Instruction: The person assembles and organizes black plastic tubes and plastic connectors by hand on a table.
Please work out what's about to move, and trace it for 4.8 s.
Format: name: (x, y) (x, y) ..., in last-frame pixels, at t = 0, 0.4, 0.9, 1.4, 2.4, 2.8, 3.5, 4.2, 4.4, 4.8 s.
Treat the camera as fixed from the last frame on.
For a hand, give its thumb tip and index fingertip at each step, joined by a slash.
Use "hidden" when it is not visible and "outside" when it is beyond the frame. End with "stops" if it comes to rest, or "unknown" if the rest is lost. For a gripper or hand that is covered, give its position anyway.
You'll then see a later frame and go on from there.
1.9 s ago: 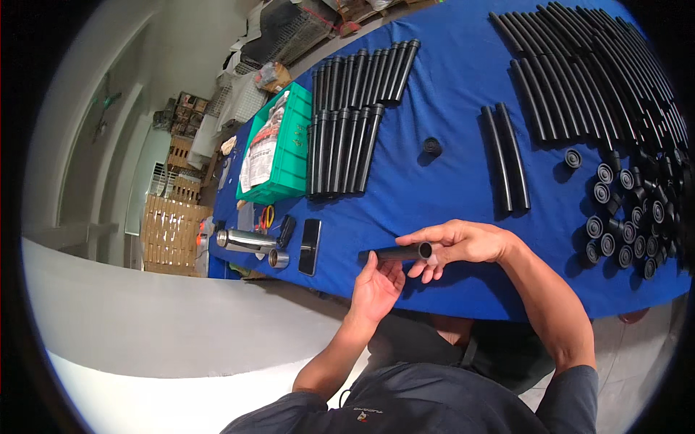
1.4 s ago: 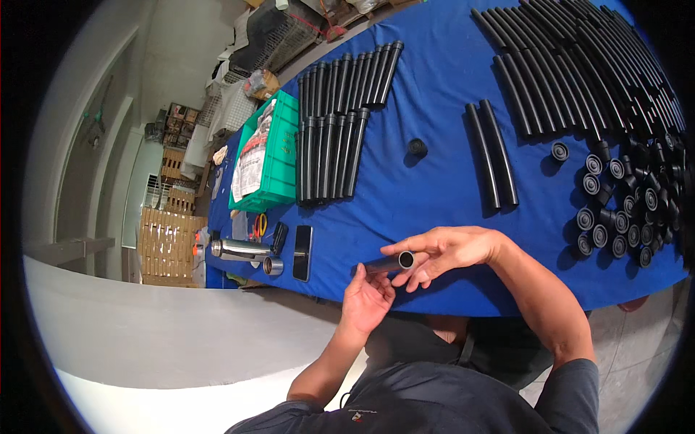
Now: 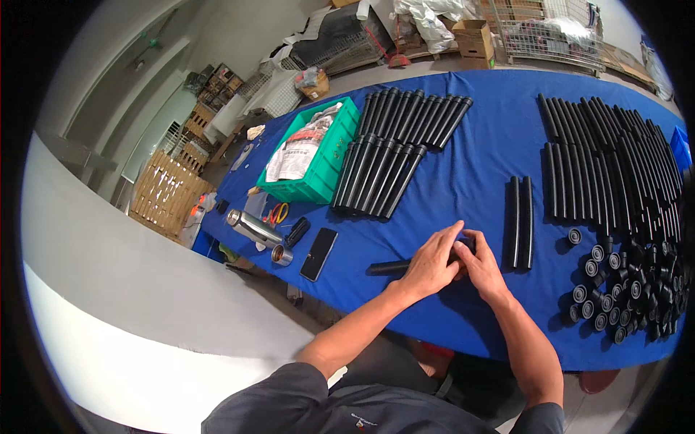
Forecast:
black plastic tube: (410, 264) (414, 260) (402, 244) (408, 244) (407, 242) (406, 242) (409, 248) (412, 261) stops
black plastic connector cap: (466, 244) (466, 244) (463, 248) (463, 254) (457, 258) (456, 257) (461, 255) (462, 264) stops
left hand: (459, 258)/(458, 223) (427, 272)/(438, 270) (407, 245)/(413, 236) (422, 248)/(425, 237) (429, 246)/(430, 239) (429, 244)/(433, 244) (403, 246)/(421, 235) (396, 256)/(403, 252) stops
right hand: (458, 242)/(461, 233) (460, 240)/(455, 239) (451, 255)/(453, 248) (453, 264)/(457, 245) (455, 266)/(458, 248) (453, 266)/(455, 247) (450, 267)/(456, 251) (445, 276)/(455, 263) stops

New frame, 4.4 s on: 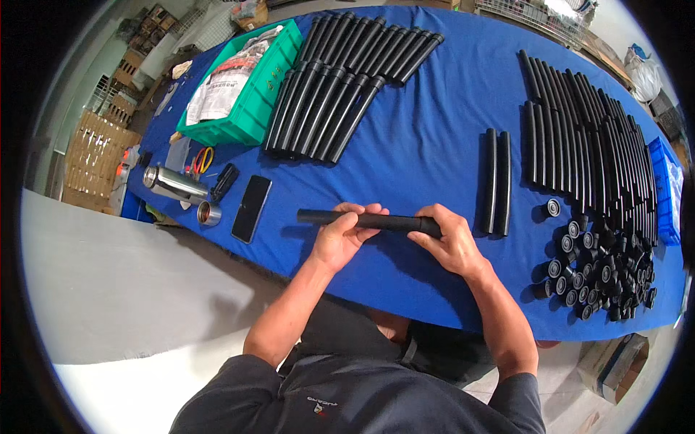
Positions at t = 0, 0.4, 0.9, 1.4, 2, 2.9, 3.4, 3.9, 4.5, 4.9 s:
black plastic tube: (365, 220) (365, 220) (363, 220) (363, 220) (364, 217) (363, 216) (363, 218) (361, 218) (362, 240) (358, 265)
black plastic connector cap: (430, 226) (429, 230) (427, 227) (427, 228) (426, 225) (425, 228) (425, 229) (423, 227) (416, 232) (400, 216)
left hand: (350, 214)/(360, 210) (350, 213)/(356, 208) (352, 213)/(358, 209) (350, 213)/(357, 208) (351, 216)/(352, 202) (360, 218)/(363, 206) (359, 221)/(362, 207) (358, 221)/(363, 206) (366, 252)/(367, 237) (359, 255)/(374, 257)
right hand: (412, 237)/(421, 219) (411, 241)/(420, 222) (409, 236)/(419, 217) (407, 235)/(417, 218) (410, 235)/(412, 219) (406, 235)/(412, 221) (405, 237)/(411, 219) (408, 236)/(411, 220) (403, 246)/(404, 226) (409, 257)/(398, 201)

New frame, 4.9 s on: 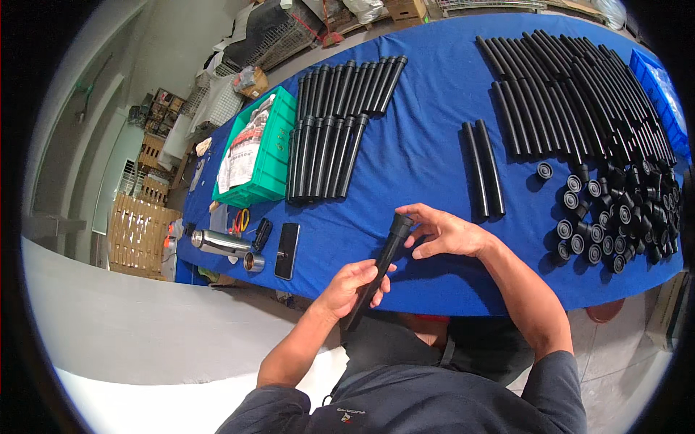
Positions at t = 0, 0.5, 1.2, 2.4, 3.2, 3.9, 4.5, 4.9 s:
black plastic tube: (377, 276) (392, 290) (396, 275) (398, 275) (365, 173) (358, 154) stops
black plastic connector cap: (402, 225) (417, 243) (423, 237) (426, 231) (376, 134) (369, 123) stops
left hand: (374, 266)/(392, 267) (383, 275)/(417, 289) (398, 277)/(397, 265) (400, 286)/(407, 259) (375, 175)/(361, 155) (373, 156)/(364, 137) (384, 143)/(367, 122) (534, 188)/(551, 170)
right hand: (416, 258)/(397, 213) (410, 262)/(401, 248) (409, 252)/(411, 244) (409, 241)/(420, 240) (407, 221)/(411, 201) (407, 227)/(410, 216) (403, 228)/(405, 223) (411, 232)/(406, 227)

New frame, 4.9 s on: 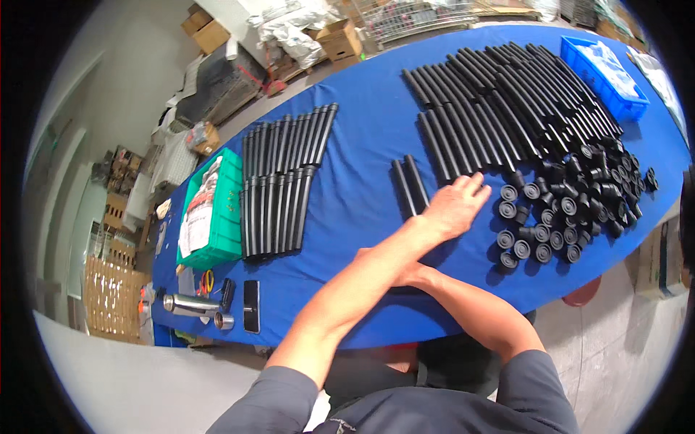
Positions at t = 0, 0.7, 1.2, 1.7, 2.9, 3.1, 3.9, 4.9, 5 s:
black plastic tube: (405, 191) (405, 191) (402, 206) (354, 194) (341, 330) (303, 302) (330, 326) (315, 286) (309, 293)
left hand: (475, 207)/(488, 185) (372, 192)/(370, 169) (413, 203)/(394, 190) (363, 211)/(351, 183) (336, 332)/(353, 307) (316, 317)/(321, 287) (338, 331)/(329, 313) (310, 287)/(314, 277) (327, 290)/(332, 275)
right hand: (361, 272)/(357, 269) (361, 276)/(365, 270) (363, 275)/(366, 273) (362, 271)/(361, 268) (369, 291)/(365, 288) (370, 285)/(364, 281) (365, 292)/(357, 288) (362, 289)/(349, 272) (363, 285)/(354, 274)

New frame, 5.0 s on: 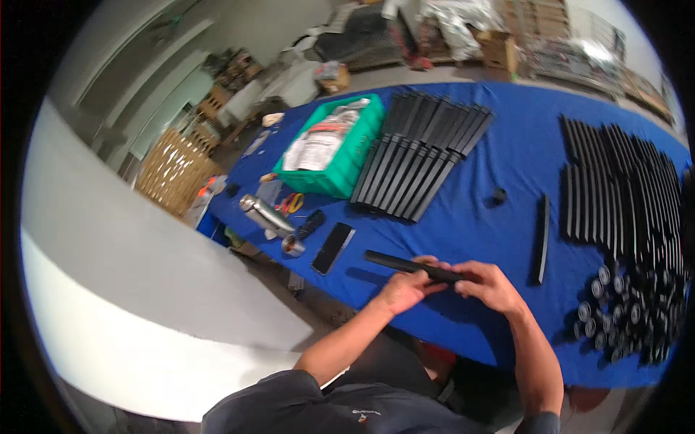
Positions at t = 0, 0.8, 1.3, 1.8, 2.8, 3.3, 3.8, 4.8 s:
black plastic tube: (416, 267) (424, 265) (433, 237) (452, 216) (457, 226) (461, 220) stops
black plastic connector cap: (500, 195) (508, 220) (513, 236) (511, 237) (511, 243) (505, 255) (508, 254) (500, 255)
left hand: (421, 272)/(431, 261) (438, 273)/(442, 258) (444, 237)/(449, 226) (464, 219)/(467, 211) (473, 227)/(475, 220) (475, 226)/(478, 219) (470, 222)/(473, 215) (466, 221)/(467, 213)
right hand: (458, 285)/(453, 271) (505, 205)/(513, 183) (509, 239)/(511, 225) (509, 240)/(508, 229) (504, 249)/(508, 236) (493, 255)/(495, 244) (495, 254)/(498, 245) (489, 249)/(490, 244)

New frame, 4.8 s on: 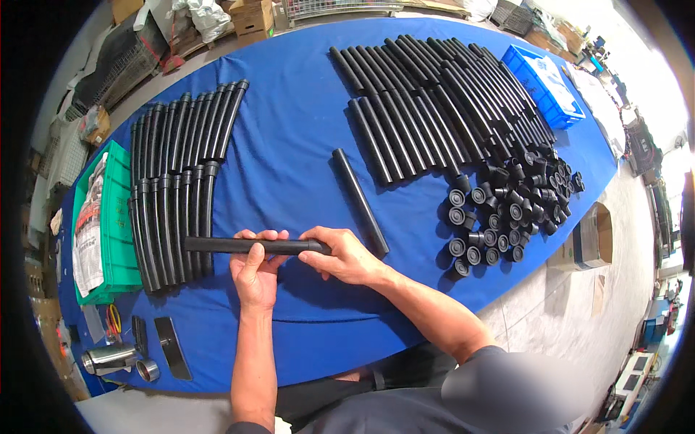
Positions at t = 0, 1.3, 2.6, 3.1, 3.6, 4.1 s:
right hand: (302, 255)/(300, 244) (298, 261)/(295, 247) (295, 262)/(292, 256) (294, 262)/(293, 246) (293, 255)/(294, 229) (298, 267)/(292, 257)

